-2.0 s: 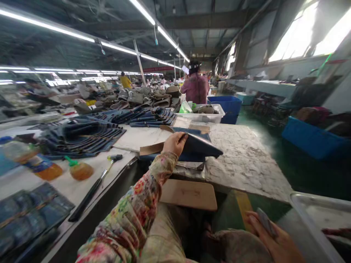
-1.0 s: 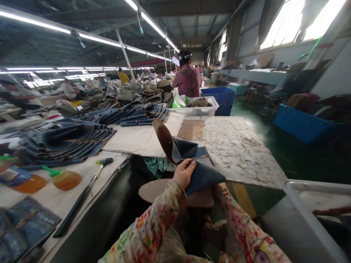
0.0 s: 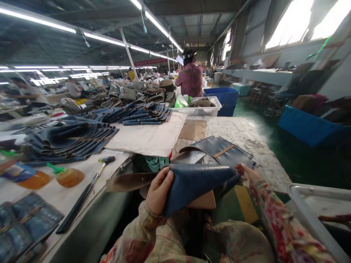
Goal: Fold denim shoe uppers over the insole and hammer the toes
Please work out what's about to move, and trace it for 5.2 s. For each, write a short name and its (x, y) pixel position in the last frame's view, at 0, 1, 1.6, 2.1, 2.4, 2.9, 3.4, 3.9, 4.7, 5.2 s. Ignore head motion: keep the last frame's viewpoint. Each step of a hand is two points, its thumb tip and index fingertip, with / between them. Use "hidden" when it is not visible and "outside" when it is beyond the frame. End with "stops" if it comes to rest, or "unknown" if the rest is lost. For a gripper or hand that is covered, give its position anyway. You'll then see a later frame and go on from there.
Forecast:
blue denim shoe upper with tan stripe: (189, 184) (197, 208) (149, 153) (180, 202) (182, 208) (184, 205) (182, 199) (181, 197) (180, 195) (179, 194)
small grey scraper tool: hidden (251, 194) (226, 132) (204, 168) (219, 197) (218, 202) (221, 216) (229, 206) (206, 195) (185, 192)
left hand: (172, 172)/(174, 170) (167, 176)/(164, 178) (78, 168)/(82, 157) (142, 186)/(151, 187) (140, 188)/(140, 183) (188, 195)/(191, 185) (191, 202)/(195, 193) (212, 206)/(212, 194) (200, 201)/(201, 194) (178, 201)/(182, 191)

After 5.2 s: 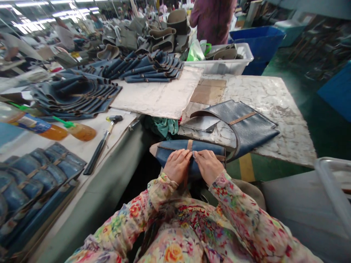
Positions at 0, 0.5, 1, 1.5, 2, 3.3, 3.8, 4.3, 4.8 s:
small grey scraper tool: (196, 155) (196, 157) (193, 157) (191, 154) (192, 152) (159, 149) (165, 150) (189, 156) (194, 155)
left hand: (188, 162)/(192, 154) (185, 169)/(189, 158) (188, 161)/(189, 158) (188, 160)/(190, 156) (182, 160)/(185, 153) (156, 156)/(157, 148) (162, 157)/(163, 149) (165, 158)/(165, 150) (188, 161)/(191, 155)
right hand: (197, 159)/(192, 154) (199, 162)/(194, 156) (196, 161)/(192, 157) (195, 158)/(191, 152) (195, 155)/(189, 151) (161, 153)/(157, 152) (171, 154)/(168, 154) (195, 162)/(188, 158) (198, 160)/(193, 156)

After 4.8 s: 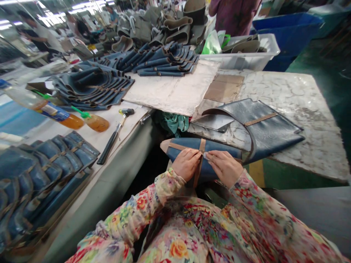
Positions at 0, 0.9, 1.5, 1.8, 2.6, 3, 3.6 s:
black-handled hammer: (116, 134) (116, 134) (133, 133) (179, 161) (175, 162) (177, 160) (123, 130)
small grey scraper tool: (206, 155) (235, 161) (234, 162) (231, 166) (232, 166) (233, 166) (253, 162)
left hand: (199, 160)/(202, 154) (150, 146)/(150, 140) (134, 143)/(134, 147) (171, 173)/(173, 176) (169, 179)/(171, 176) (170, 178)/(172, 173) (126, 138)/(124, 135)
right hand: (210, 161)/(204, 155) (238, 170)/(233, 158) (236, 171)/(231, 162) (235, 176)/(229, 165) (236, 175)/(230, 164) (236, 176)/(230, 164) (246, 162)/(245, 153)

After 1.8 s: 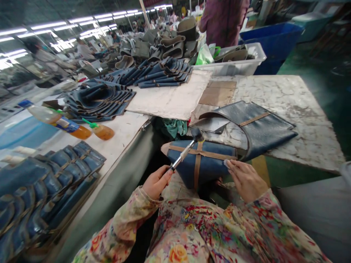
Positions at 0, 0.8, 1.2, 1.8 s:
black-handled hammer: (178, 161) (175, 163) (177, 161) (128, 136)
small grey scraper tool: (227, 163) (228, 163) (228, 163) (247, 158)
left hand: (171, 171)/(174, 174) (170, 178)/(172, 176) (171, 176)/(173, 173) (130, 143)/(129, 141)
right hand: (231, 172)/(225, 162) (232, 171)/(226, 161) (232, 172)/(226, 162) (241, 158)/(240, 151)

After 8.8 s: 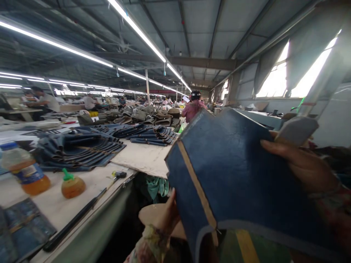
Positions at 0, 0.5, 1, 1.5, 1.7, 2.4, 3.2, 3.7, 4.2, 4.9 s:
blue denim shoe upper with tan stripe: (225, 179) (150, 166) (181, 225) (181, 228) (180, 230) (181, 226) (181, 225) stops
small grey scraper tool: (296, 131) (204, 165) (220, 208) (209, 208) (214, 223) (219, 257) hidden hidden (234, 239) (213, 231)
left hand: (174, 190)/(185, 191) (99, 173)/(98, 165) (148, 220)/(149, 214) (146, 211)/(143, 208) (143, 210)/(138, 202) (192, 235)/(201, 221) (201, 231)/(205, 224) (214, 238)/(216, 232) (221, 245)/(218, 233) (205, 238)/(209, 232)
right hand: (258, 140)/(247, 138) (195, 167)/(200, 173) (220, 212)/(224, 215) (208, 208)/(209, 214) (213, 226)/(212, 228) (220, 256)/(214, 241) unknown

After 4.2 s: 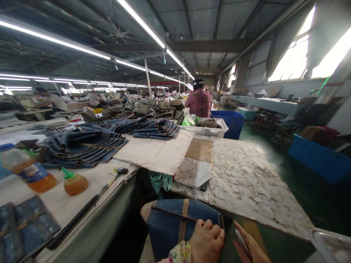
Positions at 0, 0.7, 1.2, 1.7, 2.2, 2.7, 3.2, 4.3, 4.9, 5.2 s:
small grey scraper tool: (241, 240) (218, 230) (200, 223) (190, 219) (190, 222) (188, 223) (189, 223) (187, 220) (186, 216) (178, 218)
left hand: (227, 246)/(223, 232) (209, 238)/(213, 232) (192, 229)/(199, 223) (181, 233)/(188, 221) (174, 236)/(182, 222) (178, 225)/(182, 221) (175, 229)/(183, 220) (181, 230)/(185, 224) (176, 228)/(181, 219) (171, 228)/(175, 217)
right hand: (237, 244)/(232, 224) (223, 244)/(217, 231) (207, 233)/(198, 221) (195, 229)/(187, 220) (195, 230)/(188, 225) (193, 230)/(188, 228) (192, 226)/(186, 225) (190, 226)/(184, 221) (192, 221)/(184, 215) (183, 223)/(177, 218)

